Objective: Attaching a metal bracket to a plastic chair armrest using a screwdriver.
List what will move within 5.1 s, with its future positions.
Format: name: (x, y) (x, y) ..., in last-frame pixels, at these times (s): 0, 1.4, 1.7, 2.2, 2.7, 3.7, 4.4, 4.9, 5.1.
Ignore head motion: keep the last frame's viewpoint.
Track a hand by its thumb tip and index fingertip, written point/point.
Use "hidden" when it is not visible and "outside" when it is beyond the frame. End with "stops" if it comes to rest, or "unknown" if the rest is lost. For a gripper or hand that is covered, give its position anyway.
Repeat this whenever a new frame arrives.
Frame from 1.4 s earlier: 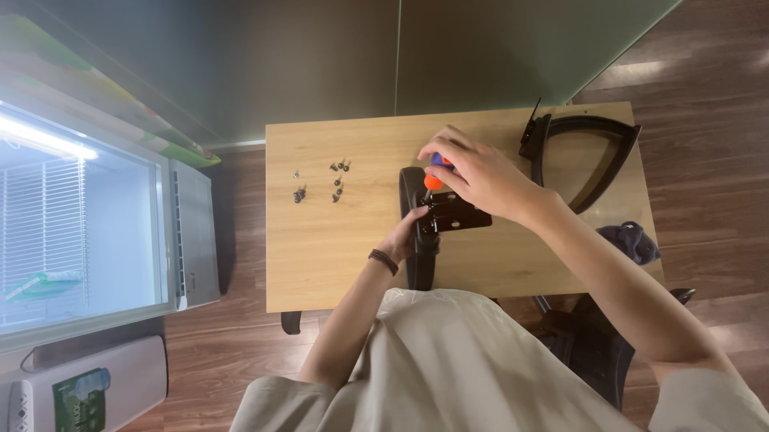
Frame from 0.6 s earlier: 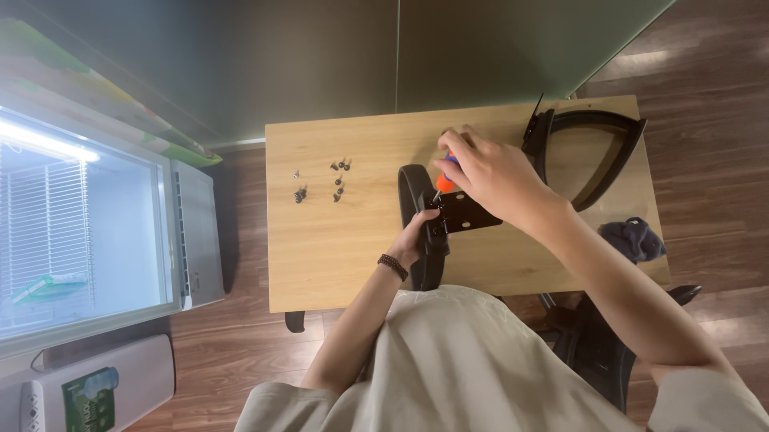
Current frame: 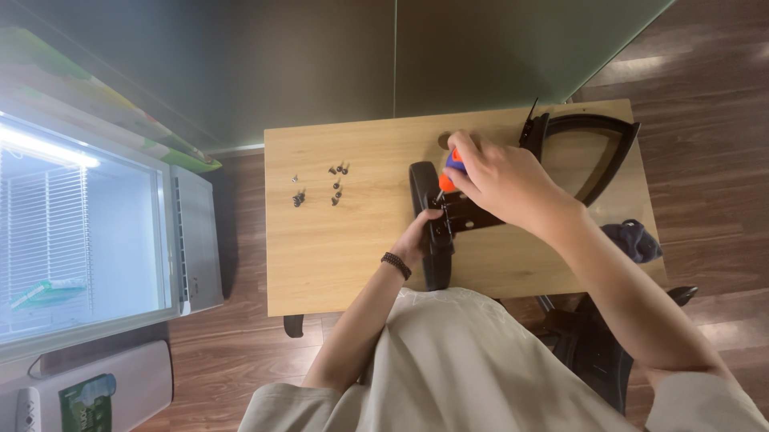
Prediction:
orange and blue screwdriver: (451, 176) (460, 181) (458, 185) (449, 187) (441, 187) (449, 183) (518, 207) (512, 268) (500, 272)
black chair armrest with metal bracket: (434, 227) (441, 225) (443, 226) (444, 227) (443, 229) (443, 227) (440, 223) (446, 234) (445, 215)
left hand: (439, 212)/(452, 215) (440, 212)/(444, 191) (443, 211)/(447, 191) (441, 213)/(440, 193) (439, 211)/(434, 188) (440, 211)/(438, 192) (434, 205)/(440, 183) (441, 198)/(447, 183) (428, 195)/(429, 181)
right hand: (449, 172)/(459, 148) (455, 199)/(460, 161) (456, 200)/(443, 172) (445, 194)/(430, 173) (441, 204)/(421, 182) (444, 185)/(443, 159) (483, 209)/(490, 209) (481, 229)/(474, 239) (472, 233)/(467, 245)

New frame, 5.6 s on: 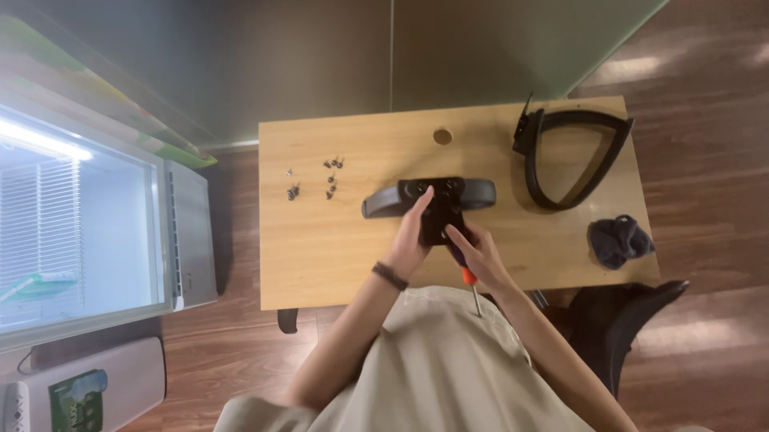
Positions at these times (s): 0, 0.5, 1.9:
orange and blue screwdriver: (466, 271) (511, 238) (457, 175)
right hand: (450, 227)/(447, 238) (488, 223)/(488, 215) (455, 170)/(455, 136)

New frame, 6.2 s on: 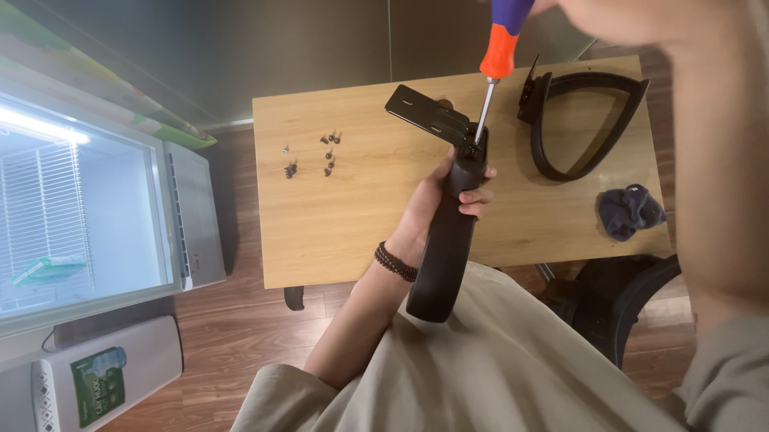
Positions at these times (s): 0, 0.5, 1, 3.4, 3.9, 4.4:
left hand: (452, 150)/(479, 164) (451, 147)/(478, 162) (450, 147)/(477, 164) (445, 142)/(481, 156) (448, 141)/(480, 157) (437, 141)/(468, 151)

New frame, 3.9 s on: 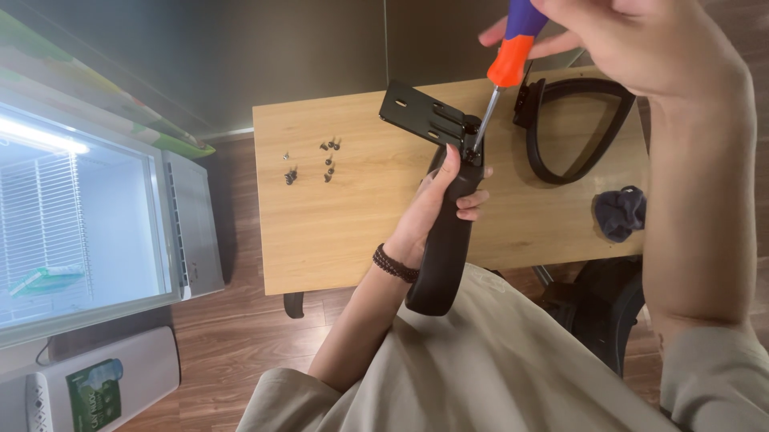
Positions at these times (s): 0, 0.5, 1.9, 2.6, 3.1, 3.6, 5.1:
orange and blue screwdriver: (509, 58) (507, 61) (494, 74) (494, 85) (495, 87) (467, 110) (451, 172)
black chair armrest with metal bracket: (452, 206) (445, 207) (445, 211) (443, 217) (443, 215) (438, 207) (431, 213)
left hand: (447, 145)/(478, 160) (436, 144)/(466, 155) (442, 155)/(463, 166) (443, 164)/(461, 174) (445, 165)/(459, 175) (448, 176)/(454, 175) (446, 213)/(449, 196)
right hand: outside/(519, 1) outside (485, 37)/(505, 1) (477, 55)/outside (472, 57)/(492, 2) (474, 78)/(458, 40) (451, 174)/(446, 124)

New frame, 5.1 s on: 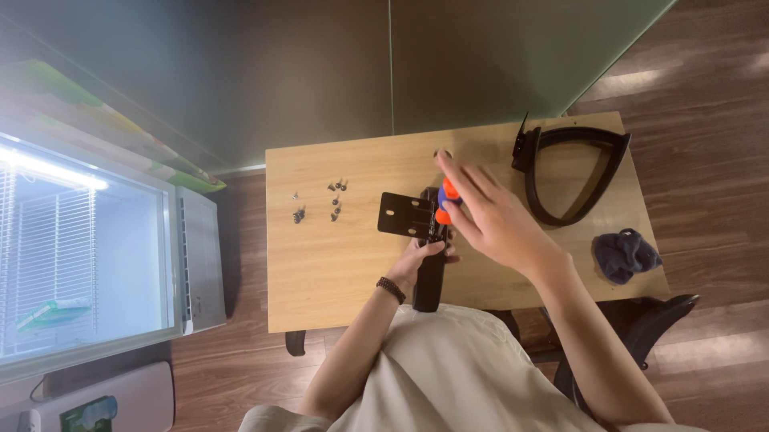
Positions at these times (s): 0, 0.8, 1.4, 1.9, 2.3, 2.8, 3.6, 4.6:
orange and blue screwdriver: (446, 206) (440, 231) (442, 220) (447, 220) (461, 210) (473, 209) (467, 215) (478, 207)
black chair armrest with metal bracket: (429, 244) (422, 226) (428, 221) (428, 217) (438, 211) (434, 210) stops
left hand: (443, 243)/(446, 227) (430, 235)/(433, 221) (435, 233)/(439, 223) (445, 234)/(444, 225) (458, 227)/(454, 217) (453, 226)/(450, 216) stops
right hand: (446, 208)/(440, 162) (441, 246)/(425, 207) (447, 241)/(427, 216) (452, 237)/(437, 202) (459, 219)/(455, 190) (467, 214)/(476, 196) (472, 228)/(463, 202) (473, 197)/(495, 194)

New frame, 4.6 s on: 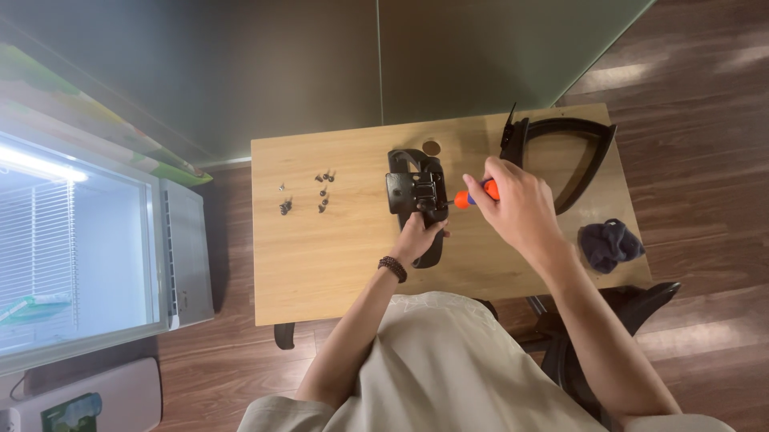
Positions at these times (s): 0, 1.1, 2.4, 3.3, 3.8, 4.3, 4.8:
orange and blue screwdriver: (471, 197) (467, 193) (464, 190) (461, 186) (446, 196) stops
right hand: (466, 186)/(488, 184) (471, 192)/(456, 183) (462, 195)/(469, 170) (473, 187)/(468, 153) (450, 201)/(441, 166) (457, 204)/(443, 164) (453, 199)/(457, 160)

